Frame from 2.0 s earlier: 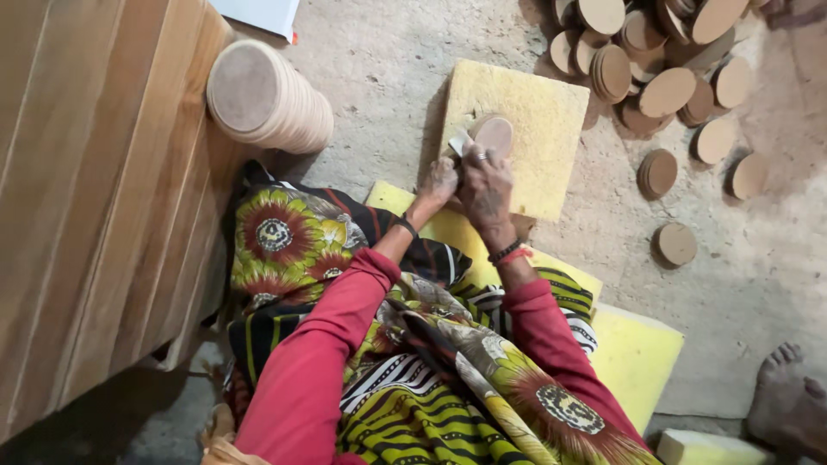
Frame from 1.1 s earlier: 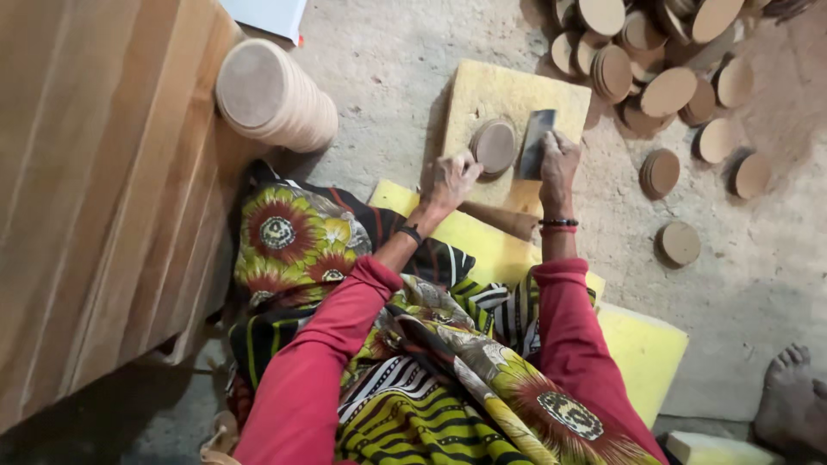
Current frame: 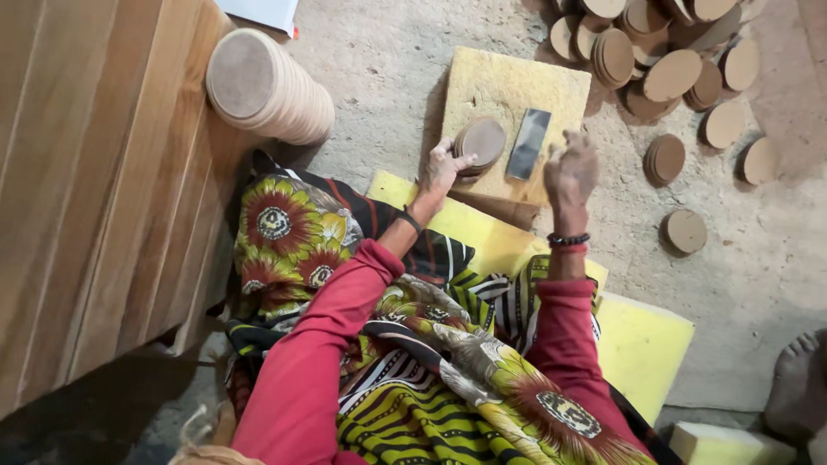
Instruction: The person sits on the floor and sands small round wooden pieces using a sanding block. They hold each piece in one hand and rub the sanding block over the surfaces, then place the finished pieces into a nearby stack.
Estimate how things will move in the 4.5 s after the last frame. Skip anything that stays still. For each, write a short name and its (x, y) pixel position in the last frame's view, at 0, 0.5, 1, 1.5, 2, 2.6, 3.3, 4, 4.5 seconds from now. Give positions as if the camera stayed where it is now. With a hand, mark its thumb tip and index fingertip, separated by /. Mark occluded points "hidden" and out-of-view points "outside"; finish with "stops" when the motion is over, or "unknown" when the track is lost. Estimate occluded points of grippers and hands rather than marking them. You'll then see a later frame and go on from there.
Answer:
small stack of oval wooden discs: (479, 146) (481, 144) (490, 140) (493, 137) (489, 151) stops
gray sandpaper strip: (527, 143) (525, 158) (548, 138) (482, 138) (510, 127) (513, 123) (518, 135) (508, 142) (507, 117)
left hand: (475, 154)/(469, 145) (477, 154)/(473, 140) (485, 148)/(485, 136) (478, 154)/(476, 148) (491, 151)/(484, 141) (487, 153)/(478, 144) (486, 154)/(479, 149) (487, 153)/(483, 146) (486, 151)/(482, 141)
right hand: (549, 146)/(562, 130) (538, 151)/(532, 128) (561, 139)/(560, 138) (490, 170)/(495, 140) (502, 156)/(510, 142) (518, 150)/(521, 123) (518, 167)/(518, 136) (508, 174)/(510, 143) (506, 147)/(509, 123)

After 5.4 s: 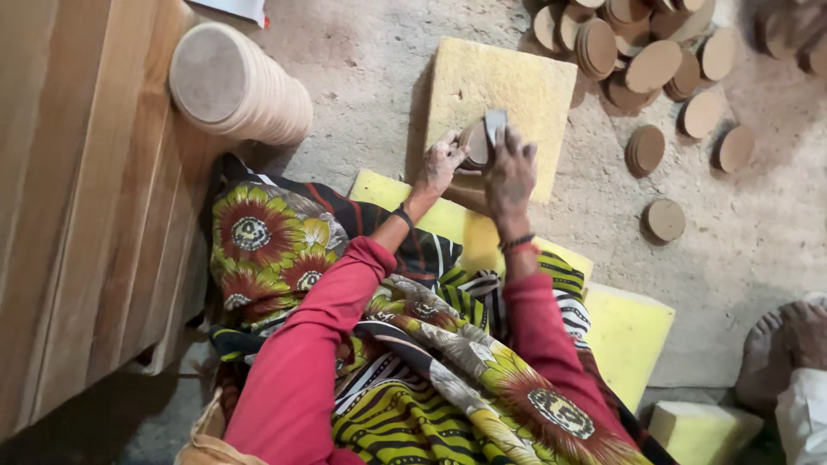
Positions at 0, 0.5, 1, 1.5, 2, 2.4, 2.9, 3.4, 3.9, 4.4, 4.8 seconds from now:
small stack of oval wooden discs: (476, 145) (478, 144) (482, 132) (477, 115) (477, 111) (472, 125) stops
gray sandpaper strip: (495, 127) (503, 133) (504, 140) (497, 119) (492, 112) (494, 107) (493, 104) (494, 103) (490, 103) (489, 98) (489, 112)
left hand: (470, 145)/(470, 137) (470, 143)/(469, 138) (471, 143)/(466, 135) (474, 132)/(466, 139) (482, 129)/(461, 138) (477, 134)/(462, 139) (478, 127)/(462, 134) (475, 126)/(467, 134) (459, 120)/(465, 135) stops
right hand: (502, 158)/(498, 132) (508, 166)/(505, 137) (502, 176)/(506, 137) (492, 151)/(498, 117) (494, 138)/(491, 113) (502, 132)/(493, 104) (499, 127)/(492, 102) (504, 126)/(494, 103) (497, 129)/(489, 100) (491, 123)/(491, 90) (489, 141)/(491, 112)

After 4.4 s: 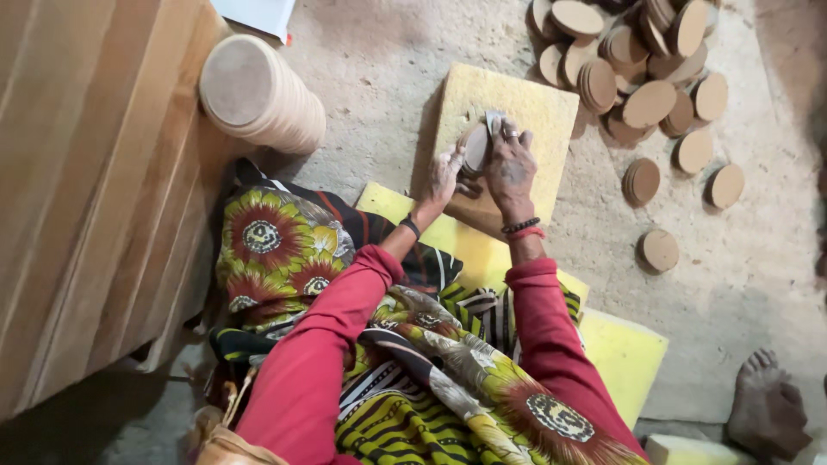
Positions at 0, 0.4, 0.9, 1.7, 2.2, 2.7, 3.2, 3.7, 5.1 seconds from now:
small stack of oval wooden discs: (474, 147) (477, 150) (479, 148) (483, 144) (485, 145) (487, 147) (483, 146) (478, 151) (473, 176)
gray sandpaper strip: (494, 124) (492, 137) (493, 142) (485, 146) (479, 150) (472, 148) (485, 145) (510, 146) (485, 153)
left hand: (463, 142)/(466, 152) (466, 143)/(468, 158) (468, 144)/(465, 150) (469, 142)/(467, 150) (468, 142)/(467, 148) (465, 130)/(467, 156) (469, 141)/(467, 147) (477, 165)/(467, 146) (465, 186)/(479, 164)
right hand: (494, 148)/(495, 116) (491, 165)/(494, 137) (492, 175)/(495, 143) (487, 183)/(489, 147) (476, 185)/(489, 147) (482, 175)/(480, 142) (480, 178)/(495, 139) (498, 169)/(511, 149) (492, 172)/(488, 141)

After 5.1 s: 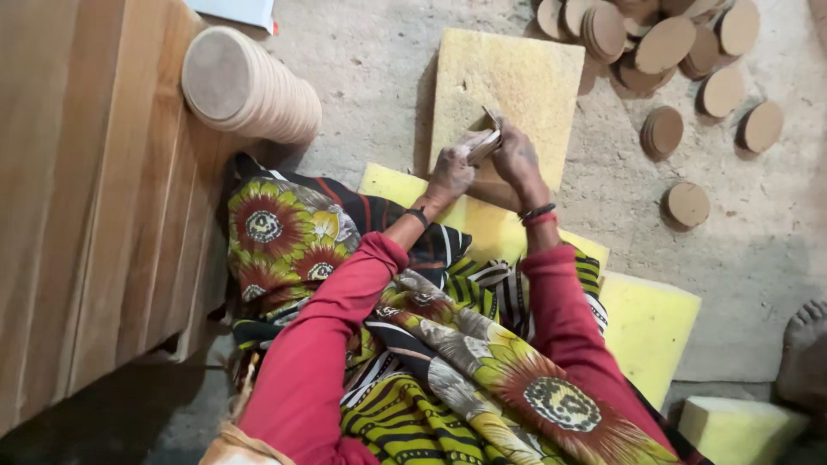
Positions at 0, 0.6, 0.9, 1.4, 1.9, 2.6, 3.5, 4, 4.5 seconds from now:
small stack of oval wooden discs: (482, 147) (470, 139) (480, 136) (481, 136) (480, 130) (484, 135) (480, 146) (484, 149) (496, 138)
gray sandpaper strip: (492, 121) (487, 113) (459, 139) (470, 138) (463, 131) (470, 137) (491, 121) (497, 124) (521, 115)
left hand: (475, 158)/(487, 133) (468, 158)/(469, 132) (471, 144)/(480, 122) (469, 149)/(477, 124) (472, 143)/(479, 114) (474, 155)/(485, 130) (479, 167)/(484, 137) (483, 161)/(492, 140) (492, 148)/(489, 119)
right hand: (502, 140)/(495, 108) (478, 137)/(491, 97) (464, 164)/(480, 128) (473, 165)/(483, 127) (473, 155)/(484, 114) (477, 166)/(486, 126) (491, 146)/(483, 107) (507, 148)/(493, 113) (521, 145)/(522, 100)

